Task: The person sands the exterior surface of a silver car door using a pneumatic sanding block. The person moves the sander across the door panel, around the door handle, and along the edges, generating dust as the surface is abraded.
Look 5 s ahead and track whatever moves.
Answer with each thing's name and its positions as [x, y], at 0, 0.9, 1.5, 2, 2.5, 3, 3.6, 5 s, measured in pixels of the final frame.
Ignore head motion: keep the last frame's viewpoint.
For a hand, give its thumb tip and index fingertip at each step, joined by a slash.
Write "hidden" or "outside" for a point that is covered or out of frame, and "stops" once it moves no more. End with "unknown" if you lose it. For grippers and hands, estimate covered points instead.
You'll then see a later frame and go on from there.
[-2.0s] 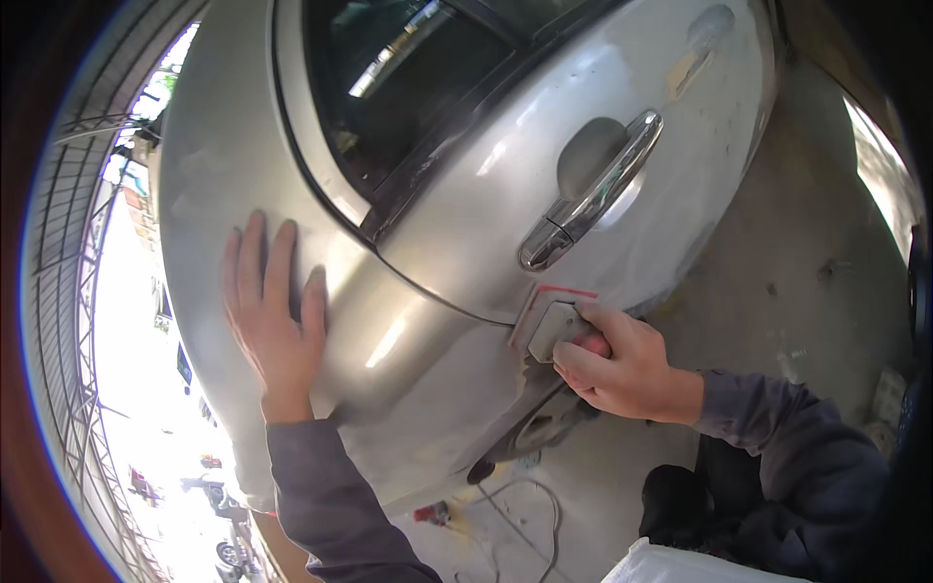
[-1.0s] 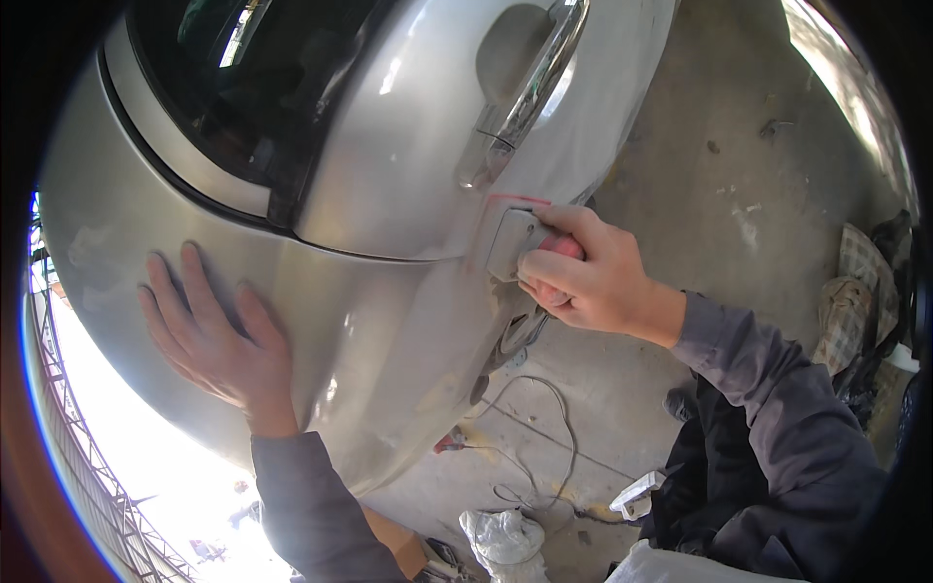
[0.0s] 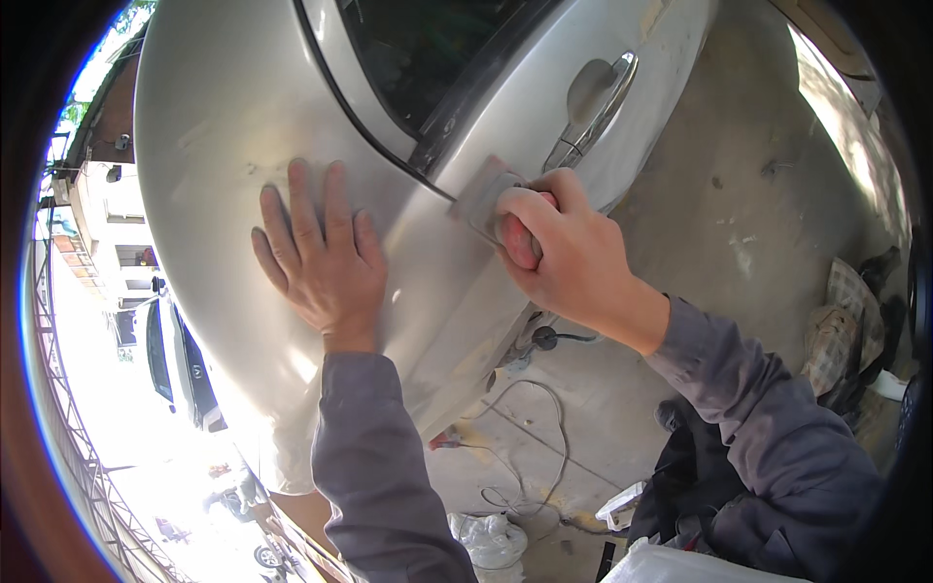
red and grey pneumatic sander: [500, 213] [500, 210] [550, 244] [547, 240] [498, 189] [487, 189] [537, 233] [667, 471]
blue air hose with round black collar: [545, 338] [545, 338] [545, 338] [545, 338] [545, 338] [545, 338] [545, 338] [585, 421]
left hand: [355, 214]/[338, 165] [362, 213]/[347, 166] [353, 218]/[334, 171] [351, 216]/[331, 170] [354, 220]/[336, 173] [358, 217]/[340, 170] [353, 216]/[333, 172] [595, 444]/[594, 443]
right hand: [512, 250]/[507, 212] [511, 243]/[504, 206] [540, 273]/[548, 245] [543, 272]/[555, 234] [509, 222]/[506, 184] [501, 209]/[491, 186] [534, 268]/[540, 230] [665, 485]/[667, 457]

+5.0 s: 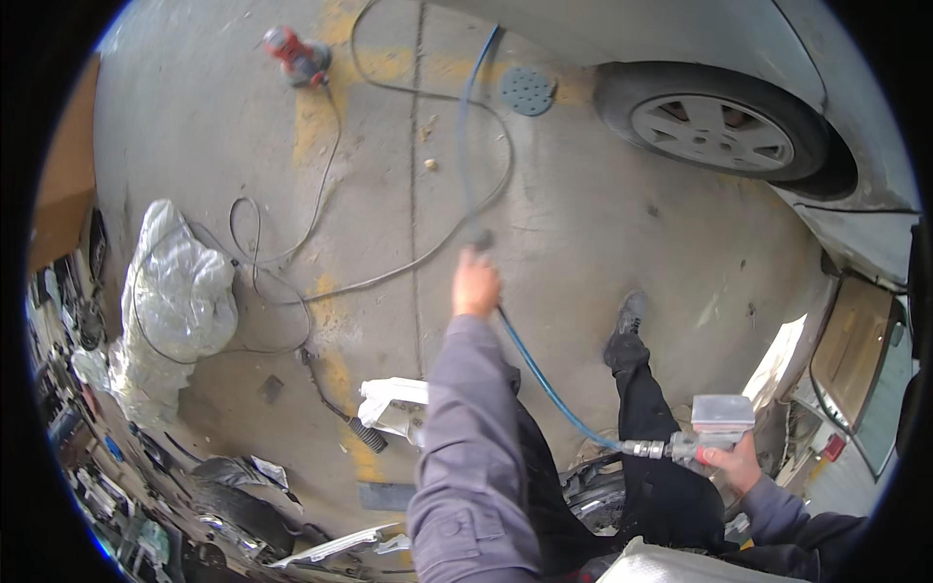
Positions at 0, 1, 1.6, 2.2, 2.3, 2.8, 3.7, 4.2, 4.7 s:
red and grey pneumatic sander: [714, 434] outside hidden hidden hidden [893, 316] hidden hidden hidden
blue air hose with round black collar: [480, 245] [149, 204] [571, 515] [660, 370] [704, 369] [670, 499] [826, 285] [836, 279] [841, 279]
left hand: [495, 287]/[489, 284] [447, 570]/[440, 577] [649, 554]/[650, 554] [736, 483]/[720, 480] [763, 548]/outside outside [853, 312]/[855, 302] [857, 310]/[862, 300] [857, 313]/[862, 302]
right hand: [705, 452]/[710, 414] outside/[641, 551] unknown

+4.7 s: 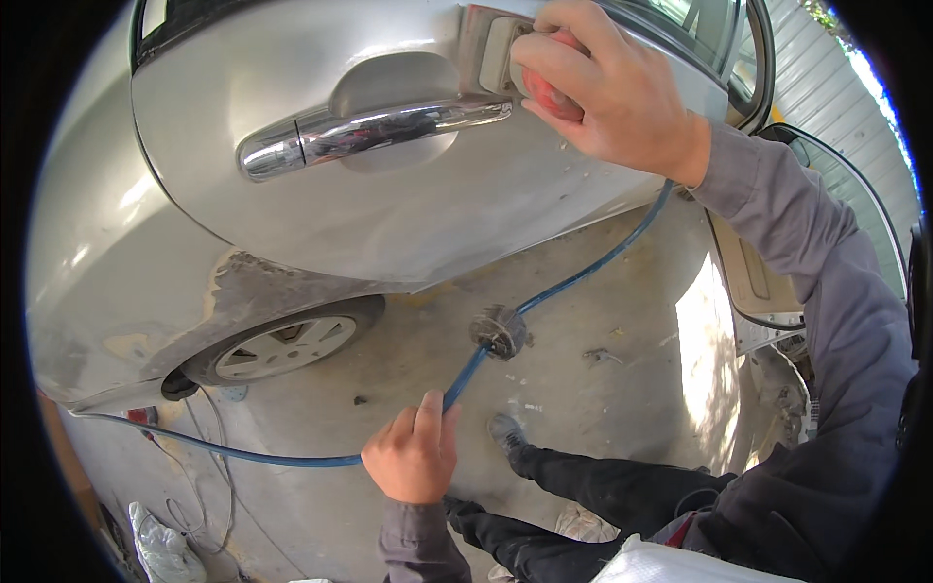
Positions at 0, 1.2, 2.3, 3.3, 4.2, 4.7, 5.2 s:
red and grey pneumatic sander: [518, 61] [520, 39] [420, 7] [530, 42] [296, 83] [254, 108] [256, 107]
blue air hose with round black collar: [497, 331] [500, 331] [503, 329] [501, 335] [492, 385] [482, 380] [474, 369]
left hand: [452, 410]/[434, 396] [451, 414]/[431, 400] [446, 423]/[426, 404] [444, 422]/[429, 403] [449, 460]/[429, 447] [447, 457]/[423, 445] [439, 449]/[414, 435]
right hand: [540, 95]/[535, 69] [540, 77]/[529, 52] [474, 35]/[436, 11] [553, 74]/[539, 53] [345, 98]/[286, 105] [294, 123]/[248, 137] [303, 112]/[245, 122]

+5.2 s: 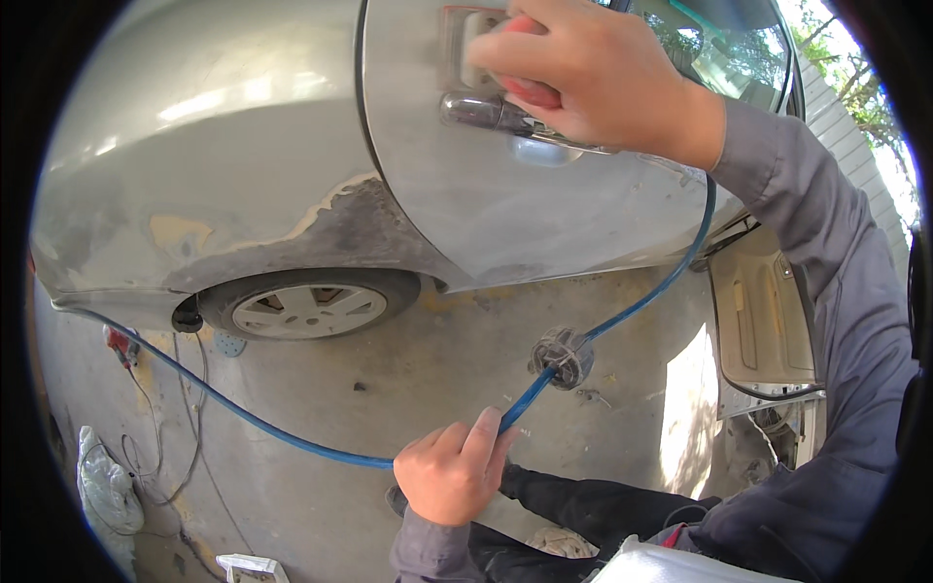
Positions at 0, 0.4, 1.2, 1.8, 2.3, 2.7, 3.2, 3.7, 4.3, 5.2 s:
red and grey pneumatic sander: [493, 54] [615, 80] [451, 32] [538, 51] [420, 54] [421, 46] [605, 73] [699, 120] [635, 65] outside
blue air hose with round black collar: [561, 359] [567, 361] [561, 377] [563, 367] [543, 378] [541, 381] [568, 363] [567, 347] [562, 357] [529, 405]
left hand: [505, 433]/[491, 415] [509, 433]/[496, 416] [502, 454]/[489, 438] [503, 445]/[488, 427] [485, 453]/[468, 437] [484, 459]/[465, 445] [500, 436]/[487, 417] [501, 411]/[491, 390] [493, 430]/[484, 408] [458, 486]/[442, 465]
right hand: [522, 82]/[492, 61] [624, 115]/[619, 91] [480, 61]/[455, 45] [549, 76]/[542, 64] [448, 83]/[428, 75] [454, 79]/[426, 67] [620, 101]/[621, 90] [702, 146]/[705, 133] [654, 101]/[657, 92] [425, 47]/[407, 24]

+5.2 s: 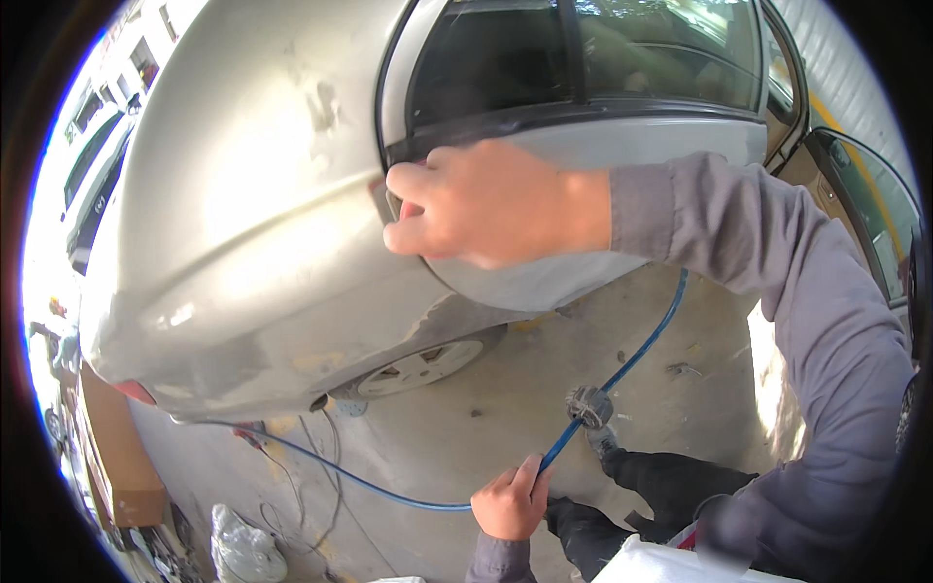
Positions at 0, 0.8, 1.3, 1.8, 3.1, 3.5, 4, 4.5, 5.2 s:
red and grey pneumatic sander: [399, 201] [630, 158] [690, 158] [684, 159] [620, 172] [565, 184] [555, 190] [631, 168] [702, 152]
blue air hose with round black collar: [589, 407] [602, 375] [584, 398] [472, 468] [207, 476] [190, 463] [203, 468] [232, 473] [283, 472]
left hand: [550, 470]/[537, 458] [563, 427]/[552, 415] [552, 442]/[542, 434] [440, 506]/[429, 502] [233, 502]/[224, 506] [218, 487]/[211, 489] [234, 485]/[226, 485] [256, 484]/[247, 482] [312, 485]/[296, 480]
right hand: [448, 235]/[432, 233] [646, 182]/[645, 178] [688, 182]/[697, 159] [679, 169]/[699, 150] [634, 159]/[646, 173] [571, 170]/[593, 188] [559, 175]/[580, 191] [635, 155]/[650, 172] [707, 144]/[715, 154]

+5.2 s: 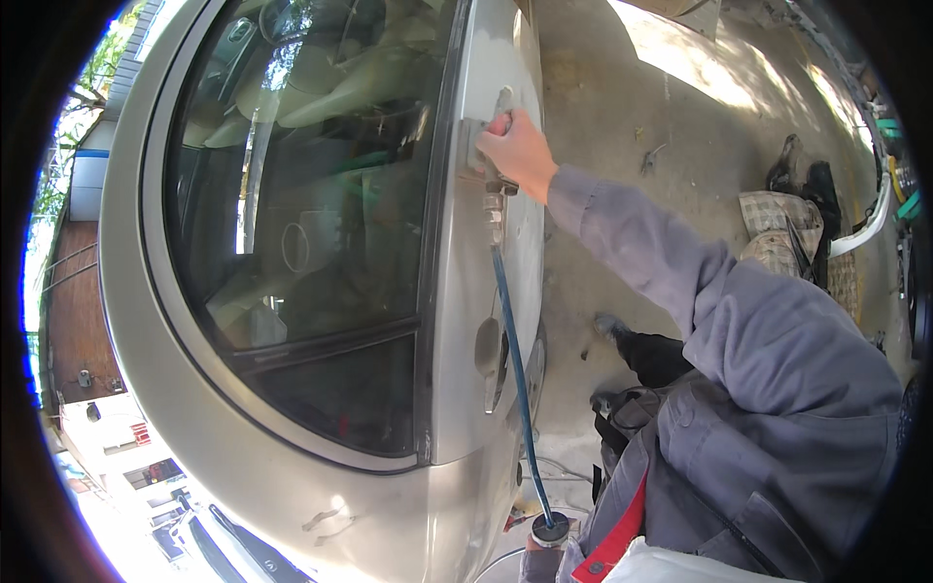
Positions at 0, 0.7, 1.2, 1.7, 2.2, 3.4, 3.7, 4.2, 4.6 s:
red and grey pneumatic sander: [485, 149] [492, 177] [484, 164] [491, 121] [476, 196] [486, 31] [495, 41] [504, 79] [509, 11]
blue air hose with round black collar: [550, 528] [564, 509] [609, 462] [690, 376] [689, 390] [683, 314] [685, 321] [674, 341] [644, 343]
left hand: [566, 516]/[558, 522] [569, 507]/[557, 513] [618, 465]/[604, 478] [693, 381]/[688, 394] [692, 398]/[687, 406] [684, 312]/[681, 334] [685, 323]/[683, 340] [676, 345]/[672, 362] [651, 342]/[642, 360]
right hand: [479, 139]/[493, 129] [492, 191]/[499, 169] [493, 185]/[489, 157] [499, 139]/[490, 111] [491, 217]/[479, 195] [490, 45]/[484, 27] [495, 52]/[494, 32] [513, 98]/[511, 73] [507, 19]/[512, 4]

